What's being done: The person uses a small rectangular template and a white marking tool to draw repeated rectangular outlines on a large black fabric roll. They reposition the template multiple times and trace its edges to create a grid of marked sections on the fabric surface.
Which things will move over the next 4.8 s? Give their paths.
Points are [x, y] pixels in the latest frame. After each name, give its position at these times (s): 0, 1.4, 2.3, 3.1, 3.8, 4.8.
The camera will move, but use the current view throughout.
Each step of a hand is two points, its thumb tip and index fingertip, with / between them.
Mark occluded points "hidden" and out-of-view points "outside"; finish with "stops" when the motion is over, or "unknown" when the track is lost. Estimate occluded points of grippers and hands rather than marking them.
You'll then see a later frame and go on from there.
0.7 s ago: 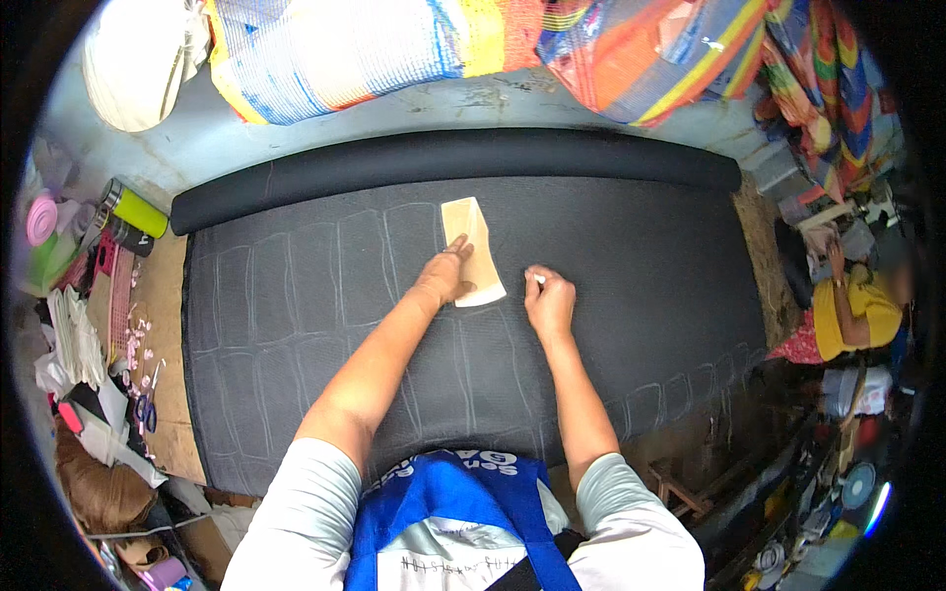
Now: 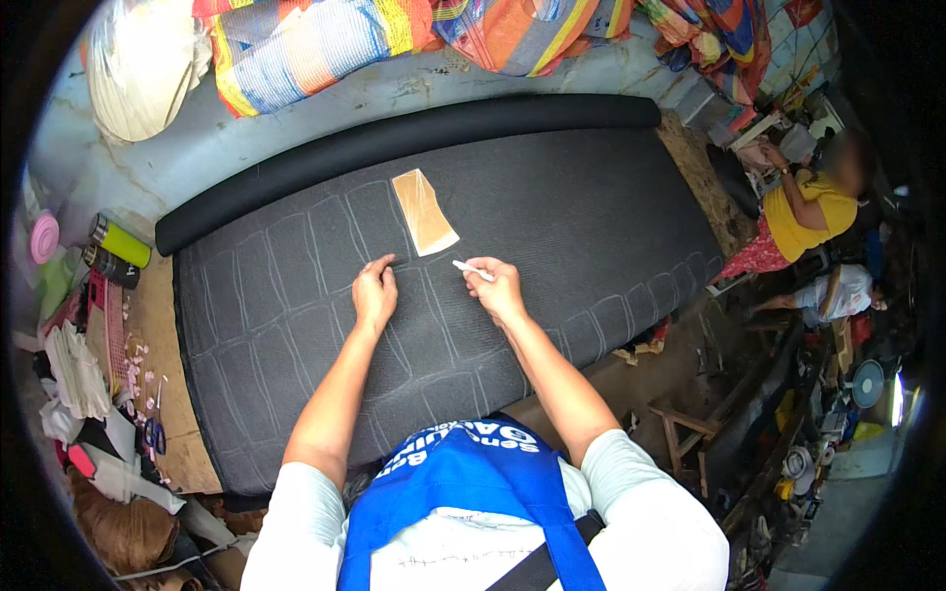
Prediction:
white marking pencil: [473, 270] [455, 249] [431, 272] [438, 298] [443, 300] [431, 282]
thin white paper strip: hidden hidden hidden hidden [438, 304] [396, 344]
left hand: [389, 267]/[393, 254] [451, 252]/[450, 239] [406, 263]/[410, 253] [417, 297]/[419, 285] [431, 313]/[429, 305] [369, 403]/[365, 396]
right hand: [465, 269]/[463, 263] [464, 248]/[453, 247] [441, 277]/[430, 275] [435, 309]/[419, 277] [445, 282]/[430, 283] [426, 286]/[424, 284]

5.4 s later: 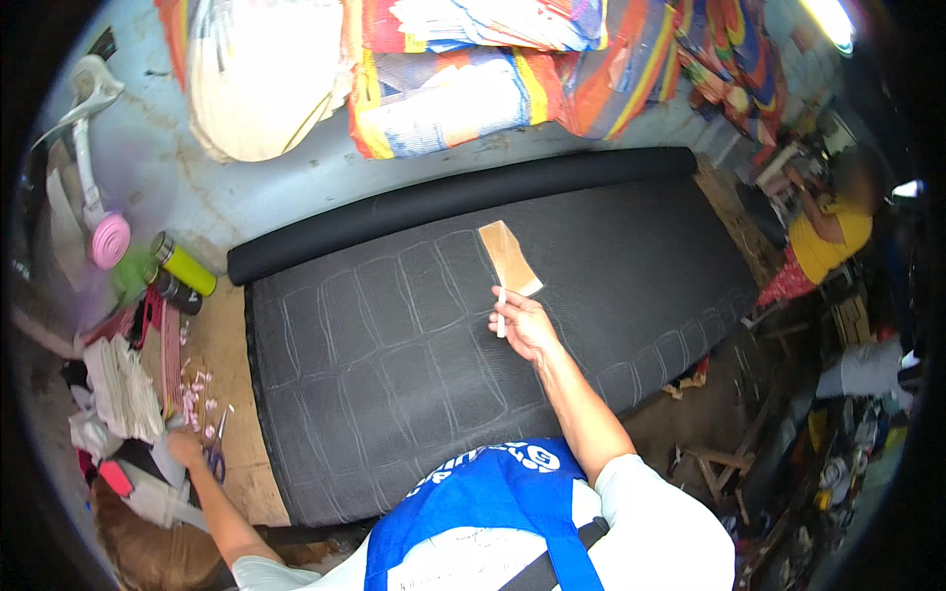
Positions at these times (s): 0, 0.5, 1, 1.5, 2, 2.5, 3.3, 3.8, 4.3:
white marking pencil: [501, 312] [489, 315] [512, 336] [582, 335] [592, 324] [511, 376] [455, 397] [442, 401] [488, 381]
thin white paper strip: hidden hidden hidden hidden hidden hidden [435, 414] [414, 416] [188, 403]
left hand: [187, 425]/[184, 432] [234, 357]/[223, 349] [491, 337]/[496, 318] [566, 327]/[566, 317] [570, 320]/[570, 318] [497, 388]/[498, 381] [417, 427]/[421, 425] [390, 428]/[393, 425] [213, 399]/[210, 410]
right hand: [496, 304]/[492, 289] [490, 311]/[483, 302] [516, 349]/[511, 328] [583, 344]/[572, 327] [599, 329]/[583, 314] [511, 372]/[503, 372] [444, 403]/[444, 401] [431, 398]/[430, 405] [470, 384]/[472, 379]

